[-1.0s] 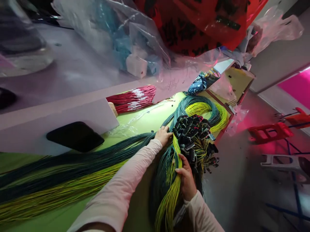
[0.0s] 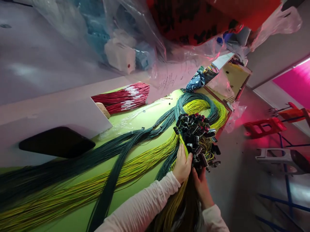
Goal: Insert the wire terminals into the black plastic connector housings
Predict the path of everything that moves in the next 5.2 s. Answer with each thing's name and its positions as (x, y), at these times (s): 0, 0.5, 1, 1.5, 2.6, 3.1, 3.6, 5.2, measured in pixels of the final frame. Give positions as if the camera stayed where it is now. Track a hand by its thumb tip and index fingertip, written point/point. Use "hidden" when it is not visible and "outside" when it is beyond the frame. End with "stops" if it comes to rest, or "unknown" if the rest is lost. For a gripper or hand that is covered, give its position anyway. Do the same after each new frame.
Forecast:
bunch of dark green wires: (112, 180) (112, 180) (112, 180) (112, 180) (112, 180) (105, 195) outside outside
bunch of yellow wires: (90, 190) (90, 190) (90, 190) (90, 190) outside outside outside outside
left hand: (189, 154)/(184, 144) (181, 144)/(183, 146) (175, 131)/(173, 127) (168, 129)/(165, 127) (145, 165)/(147, 157) outside/(95, 213) outside unknown
right hand: (192, 168)/(198, 159) (187, 157)/(198, 146) (189, 157)/(199, 147) (191, 159)/(203, 149) (155, 144)/(153, 143) (122, 172)/(121, 173) outside unknown

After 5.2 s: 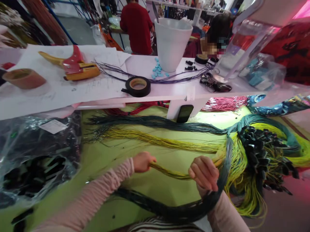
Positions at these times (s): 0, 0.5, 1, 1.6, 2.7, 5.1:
bunch of dark green wires: (179, 213) (179, 213) (163, 229) (168, 205) (172, 205) (172, 205)
bunch of yellow wires: (172, 174) (157, 179) (146, 164) (160, 160) (154, 167) (166, 166)
left hand: (152, 167)/(158, 162) (114, 172)/(123, 168) (108, 172)/(111, 168) (101, 215)/(108, 203) (122, 176)/(129, 171) (151, 168)/(152, 167)
right hand: (211, 173)/(208, 178) (179, 176)/(177, 174) (201, 188)/(195, 190) (191, 181)/(201, 173) (170, 164)/(171, 155) (232, 144)/(241, 140)

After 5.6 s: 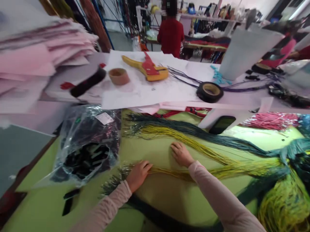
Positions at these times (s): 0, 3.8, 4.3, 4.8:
bunch of dark green wires: (170, 221) outside (99, 194) (99, 194)
bunch of yellow wires: (182, 174) (188, 164) stops
clear plastic bag of connectors: (90, 145) (90, 145) (82, 141) (84, 141)
right hand: (172, 151)/(169, 147) (141, 215)/(136, 199) (90, 150)/(87, 143) unknown

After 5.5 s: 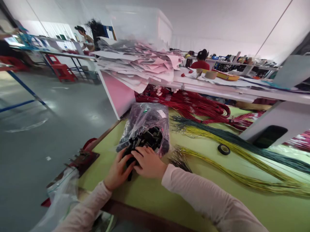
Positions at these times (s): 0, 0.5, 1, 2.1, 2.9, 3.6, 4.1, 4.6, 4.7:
bunch of dark green wires: (183, 166) (183, 166) (183, 166) (193, 180) (239, 222) (240, 213) (228, 200) (255, 211) (256, 209)
pile of black connector housings: (131, 157) (133, 172) (135, 166) (138, 167) stops
left hand: (133, 161)/(135, 155) (147, 136)/(147, 130) (137, 142)/(139, 137) (140, 210)/(146, 198) (207, 209)/(208, 194) (203, 175)/(203, 176) (195, 171)/(192, 172) (208, 217)/(210, 205) (209, 220)/(210, 208)
right hand: (136, 162)/(134, 149) (148, 146)/(147, 131) (141, 154)/(138, 138) (196, 187)/(192, 183) (246, 228)/(240, 219) (269, 214)/(261, 211) (236, 217)/(229, 200) (209, 188)/(203, 179) (205, 182)/(200, 172)

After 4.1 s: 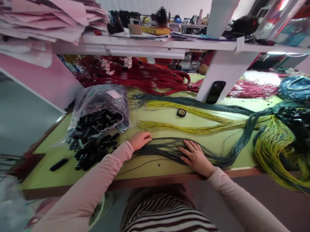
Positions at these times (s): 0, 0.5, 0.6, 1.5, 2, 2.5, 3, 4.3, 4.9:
bunch of dark green wires: (174, 150) (190, 149) (190, 148) (185, 148) (189, 154) (188, 158) (190, 155) (172, 152) (182, 154)
left hand: (150, 137)/(150, 139) (160, 166)/(163, 158) (160, 168)/(163, 160) (161, 170)/(165, 165) (160, 166)/(163, 158) (155, 159)/(158, 157) (151, 155)/(152, 155) (124, 153)/(129, 148) outside/(2, 101)
right hand: (181, 158)/(178, 149) (160, 146)/(157, 141) (158, 143)/(155, 137) (149, 133)/(150, 130) (142, 129)/(143, 130) (142, 133)/(142, 129) (150, 131)/(149, 128) (170, 149)/(168, 143) (141, 170)/(141, 169)

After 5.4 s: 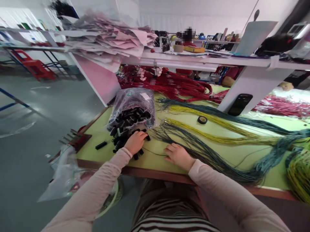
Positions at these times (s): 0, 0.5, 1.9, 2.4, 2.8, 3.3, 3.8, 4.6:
black connector housing: (147, 137) (146, 140) (160, 146) (161, 147) (159, 145) (165, 151) (160, 148) (160, 149)
single dark green wire with terminal: (159, 155) (150, 159) (164, 142) (168, 141) (167, 145) (169, 147) (167, 151) (165, 150)
left hand: (143, 140)/(149, 137) (148, 140)/(148, 139) (159, 140)/(162, 139) (159, 144)/(163, 143) (158, 146)/(158, 139) (164, 149)/(163, 145) (160, 147)/(160, 143) (160, 150)/(159, 142)
right hand: (163, 158)/(165, 152) (152, 161)/(153, 161) (162, 144)/(160, 149) (169, 140)/(165, 144) (170, 145)/(165, 147) (168, 146)/(166, 151) (168, 151)/(168, 155) (166, 151)/(165, 155)

